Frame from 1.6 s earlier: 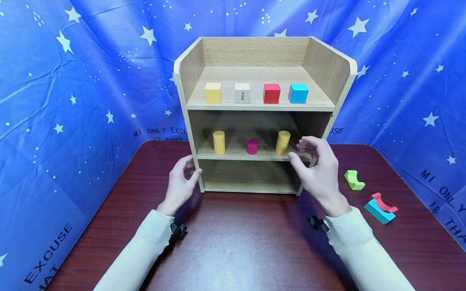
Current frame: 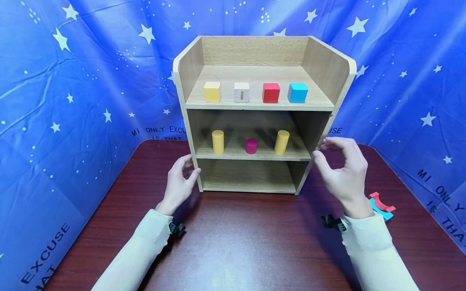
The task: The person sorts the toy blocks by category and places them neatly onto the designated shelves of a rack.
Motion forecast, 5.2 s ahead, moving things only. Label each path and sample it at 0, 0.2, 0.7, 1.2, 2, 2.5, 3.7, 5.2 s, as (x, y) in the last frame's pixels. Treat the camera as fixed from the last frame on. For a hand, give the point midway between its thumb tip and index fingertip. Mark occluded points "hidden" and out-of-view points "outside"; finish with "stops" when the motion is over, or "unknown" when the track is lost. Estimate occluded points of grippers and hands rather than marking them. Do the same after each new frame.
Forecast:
lime green arch block: (352, 182) (352, 182) (352, 182) (352, 182) (352, 182) (352, 182) (351, 177) (342, 181)
right hand: (326, 146) (332, 144) (337, 144) (341, 147) (346, 155) (349, 160) (351, 176) (346, 180)

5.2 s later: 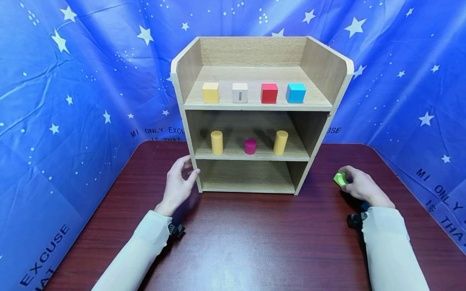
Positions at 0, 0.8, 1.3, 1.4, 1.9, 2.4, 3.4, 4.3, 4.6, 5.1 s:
lime green arch block: (341, 180) (330, 174) (328, 170) (328, 170) (328, 172) (326, 176) (306, 181) (267, 186) (257, 186) (240, 183)
right hand: (346, 180) (333, 175) (330, 171) (330, 171) (330, 173) (328, 176) (308, 183) (270, 188) (259, 188) (243, 184)

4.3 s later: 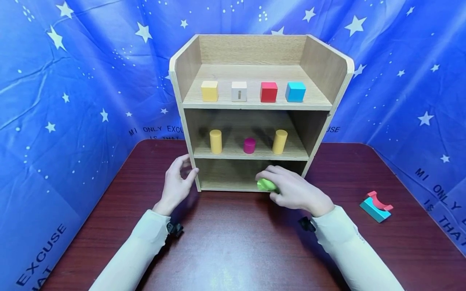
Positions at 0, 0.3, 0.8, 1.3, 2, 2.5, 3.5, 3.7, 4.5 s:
lime green arch block: (267, 185) (256, 185) (239, 183) (226, 181) (218, 183) stops
right hand: (269, 188) (258, 187) (242, 183) (228, 183) (219, 183) (216, 183) stops

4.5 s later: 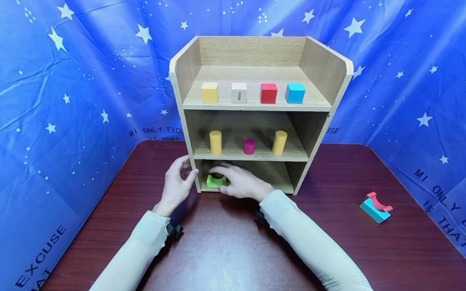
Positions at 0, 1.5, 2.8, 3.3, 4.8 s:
right hand: (217, 180) (248, 185) (289, 191) (306, 195) (362, 203)

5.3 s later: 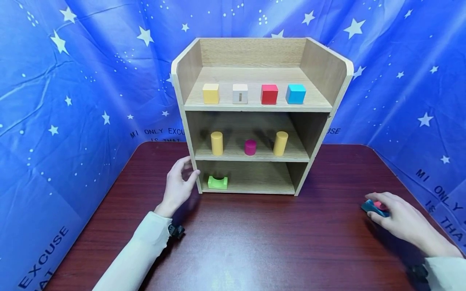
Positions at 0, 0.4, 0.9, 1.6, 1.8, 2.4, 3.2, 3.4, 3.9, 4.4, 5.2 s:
turquoise blue arch block: (374, 210) (374, 211) (373, 211) (361, 210) (357, 209) (355, 209) (354, 209) (354, 209) (351, 211) stops
right hand: (372, 207) (376, 208) (376, 209) (364, 208) (361, 208) (362, 205) (360, 212) (360, 215) (359, 218) (352, 212) (351, 212)

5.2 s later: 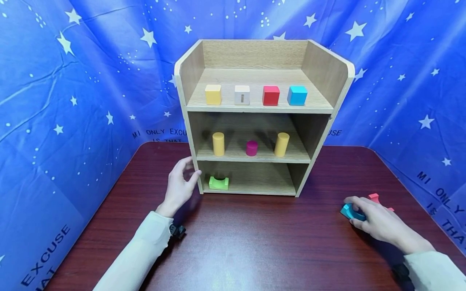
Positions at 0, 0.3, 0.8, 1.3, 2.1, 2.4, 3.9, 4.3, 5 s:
turquoise blue arch block: (352, 213) (351, 212) (342, 209) (325, 203) (295, 200) (287, 197) (254, 187) (250, 185) (244, 186)
right hand: (352, 214) (350, 211) (340, 206) (324, 202) (295, 199) (286, 197) (254, 186) (250, 185) (244, 185)

